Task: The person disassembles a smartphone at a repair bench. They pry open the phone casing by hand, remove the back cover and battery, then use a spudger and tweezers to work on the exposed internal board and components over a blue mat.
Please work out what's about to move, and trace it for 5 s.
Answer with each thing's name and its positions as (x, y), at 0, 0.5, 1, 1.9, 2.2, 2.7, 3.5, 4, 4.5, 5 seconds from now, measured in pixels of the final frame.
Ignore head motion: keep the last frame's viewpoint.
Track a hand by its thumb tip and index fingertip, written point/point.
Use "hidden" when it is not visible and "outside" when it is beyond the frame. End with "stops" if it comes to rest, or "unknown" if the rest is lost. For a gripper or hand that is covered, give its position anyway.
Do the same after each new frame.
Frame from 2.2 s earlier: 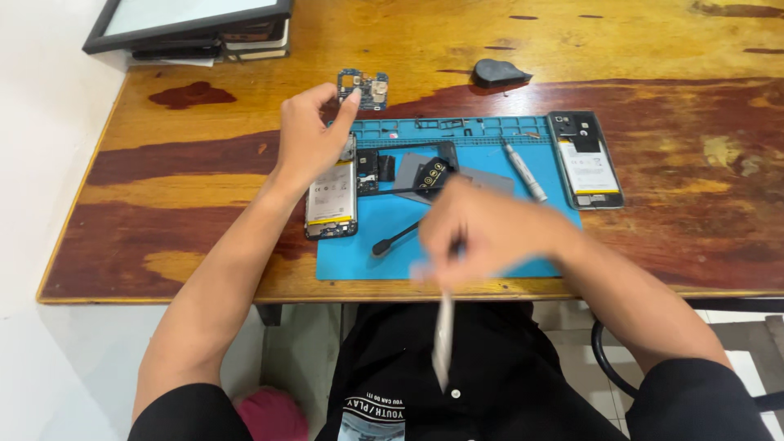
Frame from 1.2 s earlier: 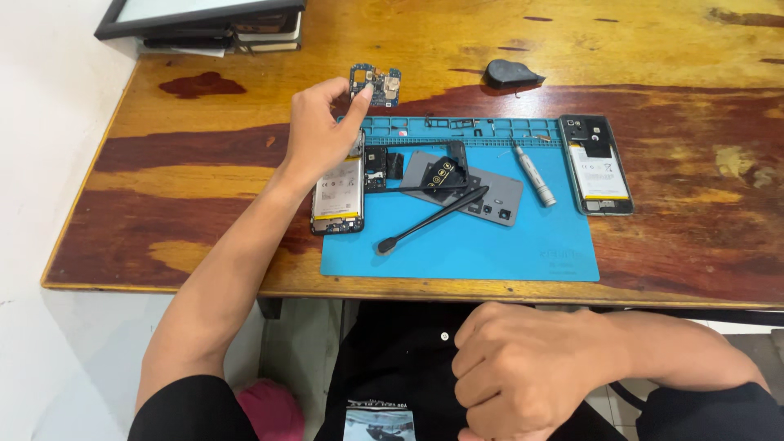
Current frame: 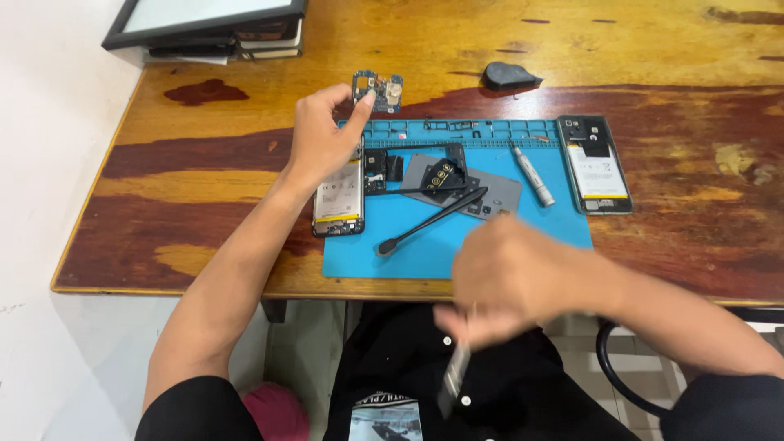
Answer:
small phone circuit board: (377, 92) (395, 106) (402, 118) (370, 99) (382, 110) (402, 133) (389, 125) (389, 124) (398, 124) (381, 105)
black cleaning brush: (432, 219) (432, 219) (432, 219) (427, 224) (430, 168) (440, 151) (441, 150) (432, 145) (427, 163) (438, 134)
metal tweezers: (457, 367) (449, 133) (467, 114) (426, 192) (452, 146) (476, 109) (461, 185) (441, 150) (446, 168) (462, 147)
left hand: (372, 97)/(366, 110) (385, 110)/(381, 129) (401, 130)/(395, 136) (368, 91)/(372, 98) (379, 106)/(386, 110) (400, 124)/(409, 129) (390, 114)/(396, 121) (391, 117)/(396, 120) (398, 127)/(404, 123) (357, 85)/(378, 102)
right hand: (448, 316)/(508, 300) (462, 133)/(482, 146) (467, 119)/(491, 131) (444, 228)/(472, 198) (453, 180)/(488, 163) (454, 161)/(497, 147) (441, 226)/(413, 158) (455, 176)/(425, 132) (435, 185)/(443, 169) (454, 157)/(460, 152)

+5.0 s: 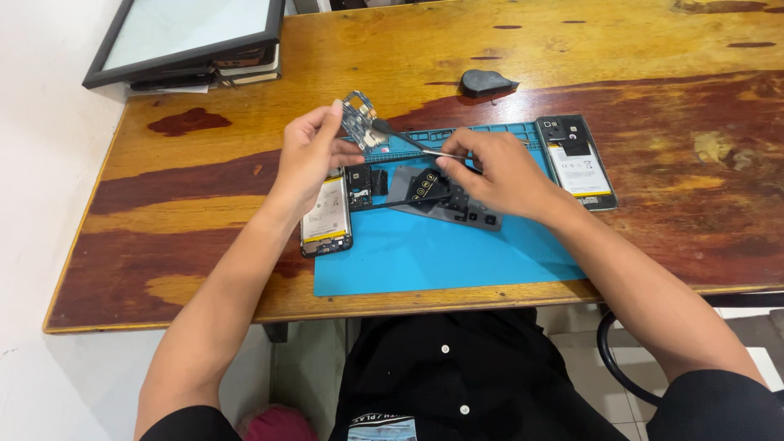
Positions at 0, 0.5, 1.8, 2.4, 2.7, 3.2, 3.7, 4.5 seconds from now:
small phone circuit board: (363, 121) (374, 137) (370, 139) (371, 138) (372, 139) (373, 140) (373, 140) (376, 133)
metal tweezers: (446, 156) (447, 156) hidden hidden hidden hidden hidden (431, 136)
left hand: (337, 104)/(360, 118) (355, 115)/(374, 130) (357, 116)/(373, 136) (358, 116)/(374, 135) (359, 116)/(376, 135) (361, 117)/(377, 135) (363, 118)/(378, 138) (365, 118)/(381, 128)
right hand: (439, 167)/(444, 160) (438, 169)/(442, 161) outside/(536, 419) outside/(530, 420) outside/(530, 423) outside/(528, 417) outside/(523, 423) (437, 143)/(439, 131)

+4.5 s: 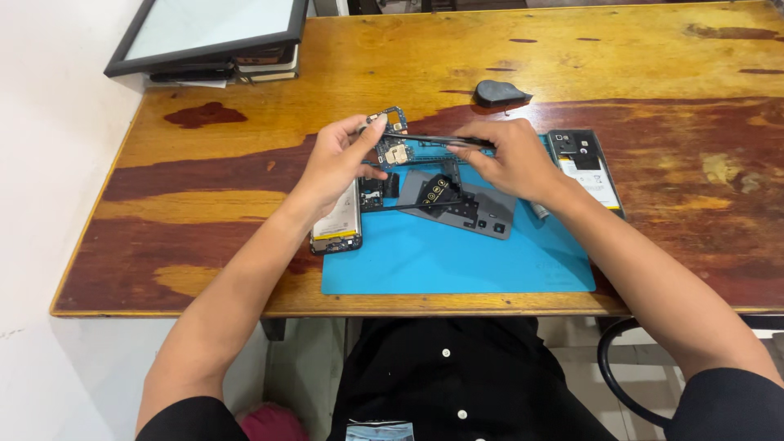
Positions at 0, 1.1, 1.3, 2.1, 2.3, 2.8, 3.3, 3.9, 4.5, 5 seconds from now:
small phone circuit board: (390, 136) (384, 120) (389, 123) (389, 125) (384, 120) (386, 131) (386, 128) (385, 131) (376, 121) (366, 110)
black cleaning brush: (431, 138) (436, 130) (437, 125) (438, 129) (439, 130) (444, 118) (436, 122) (428, 140) (438, 131) (439, 139)
left hand: (380, 121)/(394, 132) (384, 134)/(386, 116) (387, 140)/(390, 119) (391, 144)/(392, 120) (387, 137)/(386, 117) (389, 140)/(393, 124) (386, 138)/(391, 122) (389, 136)/(390, 126) (371, 118)/(378, 104) (361, 105)/(361, 92)
right hand: (449, 150)/(451, 138) (461, 141)/(466, 143) (461, 137)/(473, 141) (463, 143)/(475, 144) (466, 141)/(473, 138) (469, 133)/(477, 135) (460, 140)/(470, 142) (454, 153)/(466, 154) (463, 143)/(475, 141) (464, 145)/(471, 143)

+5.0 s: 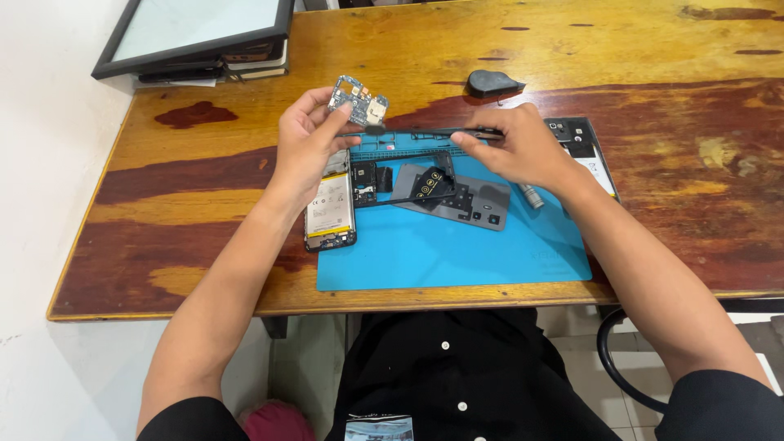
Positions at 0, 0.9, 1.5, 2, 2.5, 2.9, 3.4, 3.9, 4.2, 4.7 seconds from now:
black cleaning brush: (432, 131) (437, 115) (434, 119) (436, 122) (436, 114) (438, 111) (434, 124) (427, 128) (431, 116) (427, 132)

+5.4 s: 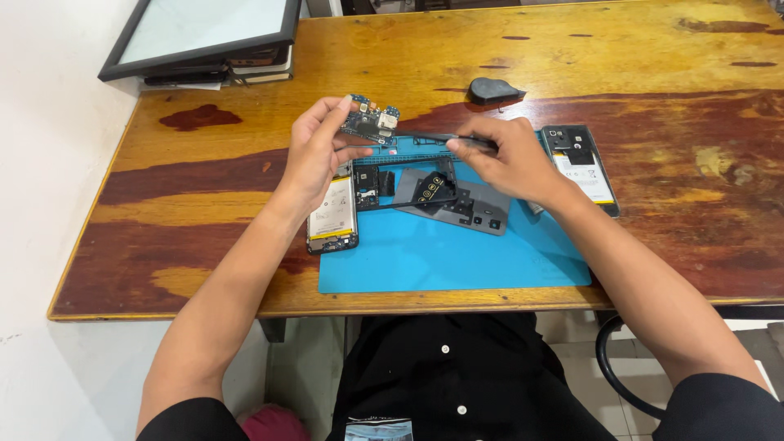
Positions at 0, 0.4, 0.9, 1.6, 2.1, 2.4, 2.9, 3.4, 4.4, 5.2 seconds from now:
small phone circuit board: (370, 120) (370, 121) (371, 122) (377, 128) (385, 132) (384, 129) (388, 131) (390, 133) (377, 126) (375, 133)
black cleaning brush: (426, 136) (423, 143) (423, 137) (423, 134) (422, 144) (426, 133) (432, 121) (429, 131) (431, 133) (428, 148)
left hand: (346, 97)/(360, 107) (346, 95)/(362, 108) (346, 97)/(362, 110) (352, 102)/(372, 115) (355, 103)/(378, 115) (357, 104)/(380, 110) (375, 126)/(376, 103) (375, 124)/(383, 109) (348, 98)/(369, 108) (355, 103)/(369, 106)

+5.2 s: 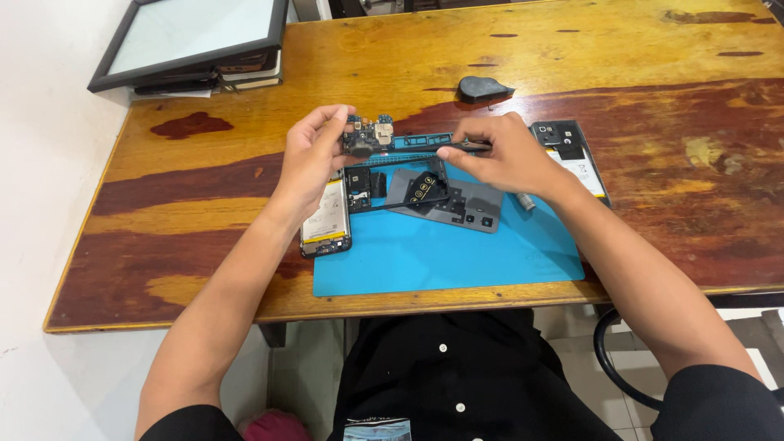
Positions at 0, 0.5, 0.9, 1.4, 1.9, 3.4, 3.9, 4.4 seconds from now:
black cleaning brush: (420, 148) (422, 143) (421, 143) (422, 146) (420, 140) (428, 138) (432, 137) (436, 120)
left hand: (345, 106)/(359, 108) (351, 112)/(359, 107) (350, 111)/(358, 104) (349, 111)/(357, 105) (349, 110)/(355, 104) (349, 109)/(355, 104) (348, 109)/(355, 105) (367, 129)/(361, 101)
right hand: (443, 149)/(459, 151) (446, 147)/(463, 147) (447, 146)/(461, 148) (444, 148)/(459, 150) (444, 149)/(460, 151) (451, 140)/(471, 145) (454, 139)/(475, 143) (460, 125)/(486, 143)

